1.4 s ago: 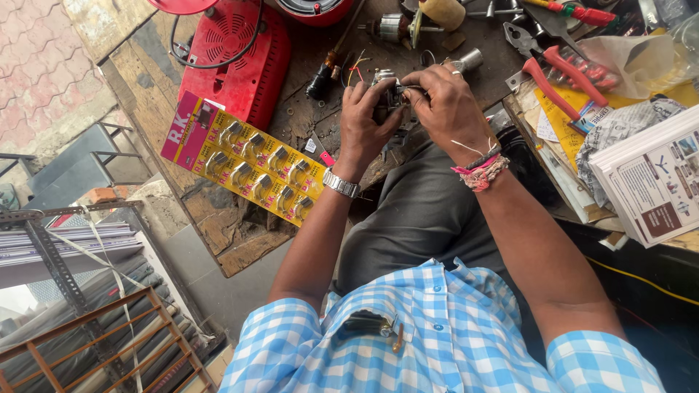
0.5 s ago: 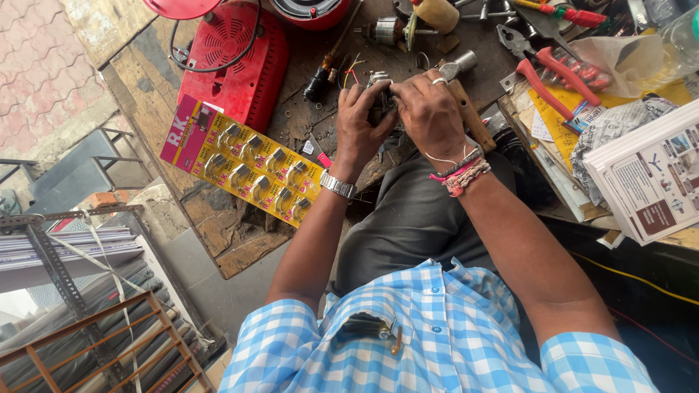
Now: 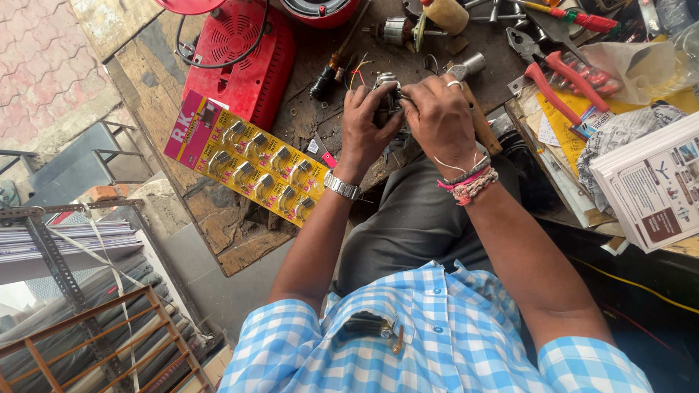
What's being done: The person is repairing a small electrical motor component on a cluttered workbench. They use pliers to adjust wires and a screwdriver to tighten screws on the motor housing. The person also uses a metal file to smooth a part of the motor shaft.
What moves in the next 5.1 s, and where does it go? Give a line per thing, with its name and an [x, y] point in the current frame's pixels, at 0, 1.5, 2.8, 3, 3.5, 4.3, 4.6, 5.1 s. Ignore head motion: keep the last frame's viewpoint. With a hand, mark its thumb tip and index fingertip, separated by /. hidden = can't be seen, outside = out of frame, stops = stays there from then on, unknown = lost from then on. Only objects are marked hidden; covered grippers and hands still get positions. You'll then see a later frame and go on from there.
red-handled pliers: [544, 68] [544, 71] [455, 95] [457, 87] [456, 84] [455, 73] [517, 50] [540, 61]
right hand: [403, 102]/[406, 89] [552, 83]/[557, 81] [470, 111]/[469, 93] [492, 93]/[481, 82] [488, 89]/[480, 77] [485, 74]/[498, 66] [536, 78]/[532, 54] [535, 83]/[542, 75]

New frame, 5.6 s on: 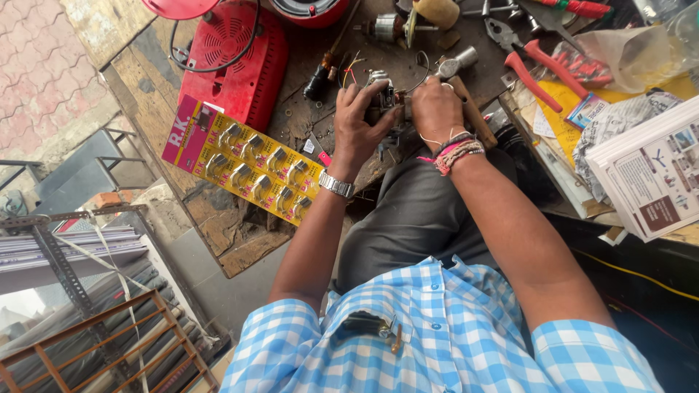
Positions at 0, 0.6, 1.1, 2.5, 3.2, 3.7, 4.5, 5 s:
small carbon brush with spring: [402, 97] [401, 97] [394, 96] [390, 102] [389, 98] [384, 103] [412, 87] hidden
right hand: [422, 101]/[427, 95] [410, 90]/[415, 84] [400, 94]/[403, 89] [388, 97]/[395, 92] [395, 99]/[394, 82] [394, 97]/[392, 85] [417, 94]/[418, 81] [426, 107]/[439, 97]

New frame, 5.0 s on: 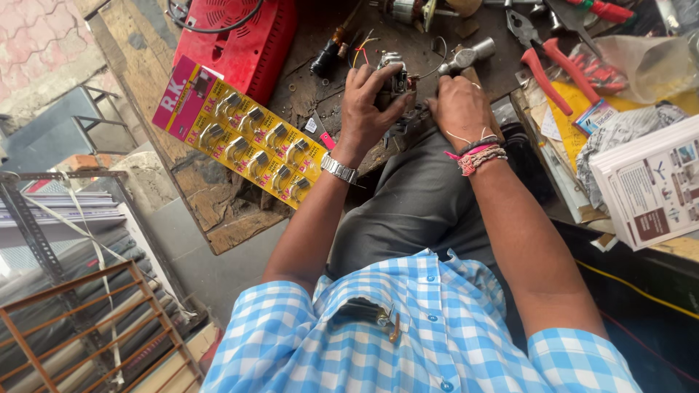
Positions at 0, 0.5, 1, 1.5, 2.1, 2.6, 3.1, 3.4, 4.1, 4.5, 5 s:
small electric motor with metal frame: [392, 91] [368, 106] [359, 119] [341, 125] [322, 117] stops
flat metal file: [561, 10] [561, 10] [561, 10] [489, 49] [483, 37] [449, 31] [460, 38] [462, 43] [452, 39] [450, 42] [451, 47]
left hand: [406, 99]/[397, 66] [379, 114]/[367, 86] [364, 133]/[347, 102] [346, 144]/[335, 124] [488, 93]/[495, 97] [452, 83]/[459, 93] [468, 92]/[476, 103] [480, 103]/[487, 113] [470, 94]/[480, 106] [467, 96]/[477, 107] [466, 99]/[477, 110]
right hand: [430, 101]/[444, 91] [504, 53]/[509, 33] [571, 39]/[591, 36] [487, 100]/[499, 101] [525, 27]/[523, 6] outside [506, 4]/outside [491, 17]/[493, 4] stops

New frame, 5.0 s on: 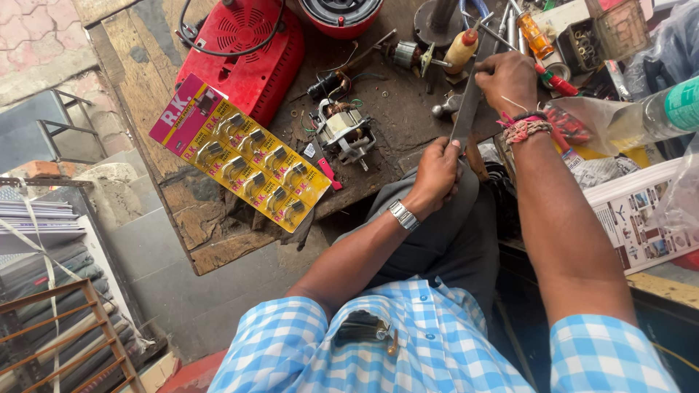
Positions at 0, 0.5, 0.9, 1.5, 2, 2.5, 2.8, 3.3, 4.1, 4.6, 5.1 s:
small carbon brush with spring: [477, 72] [467, 96] [474, 91] [473, 94] [474, 87] [465, 105] [462, 105] [471, 86] [471, 94] [470, 92] [476, 85]
right hand: [478, 75]/[478, 67] [471, 98]/[471, 85] [474, 103]/[475, 92] [470, 105]/[472, 94] [471, 97]/[473, 87] [469, 108]/[469, 98] [466, 107]/[466, 98] [471, 96]/[472, 86] [472, 99]/[473, 93] [467, 101]/[471, 94] [470, 94]/[479, 87]

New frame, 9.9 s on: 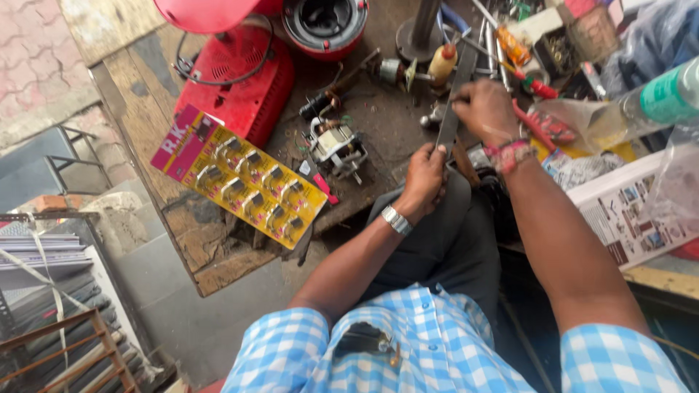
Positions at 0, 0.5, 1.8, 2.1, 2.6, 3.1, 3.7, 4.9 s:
small electric motor with metal frame: [339, 150] [339, 150] [339, 150] [334, 160] [345, 146] [371, 143] stops
flat metal file: [455, 97] [452, 98] [453, 82] stops
small carbon brush with spring: [454, 100] [452, 101] [410, 126] [394, 143] [394, 141] [389, 135] [379, 122] [383, 128]
left hand: [443, 146]/[447, 157] [442, 149]/[448, 159] [326, 192]/[301, 160] [332, 181]/[315, 149] [362, 173]/[347, 126] [385, 170]/[367, 107] [384, 168]/[356, 101] [386, 175]/[361, 106]
right hand: [454, 105]/[454, 97] [453, 108]/[453, 100] [416, 134]/[416, 125] [398, 149]/[400, 142] [398, 145]/[402, 134] [396, 139]/[408, 121] [385, 123]/[401, 96] [385, 130]/[388, 116]

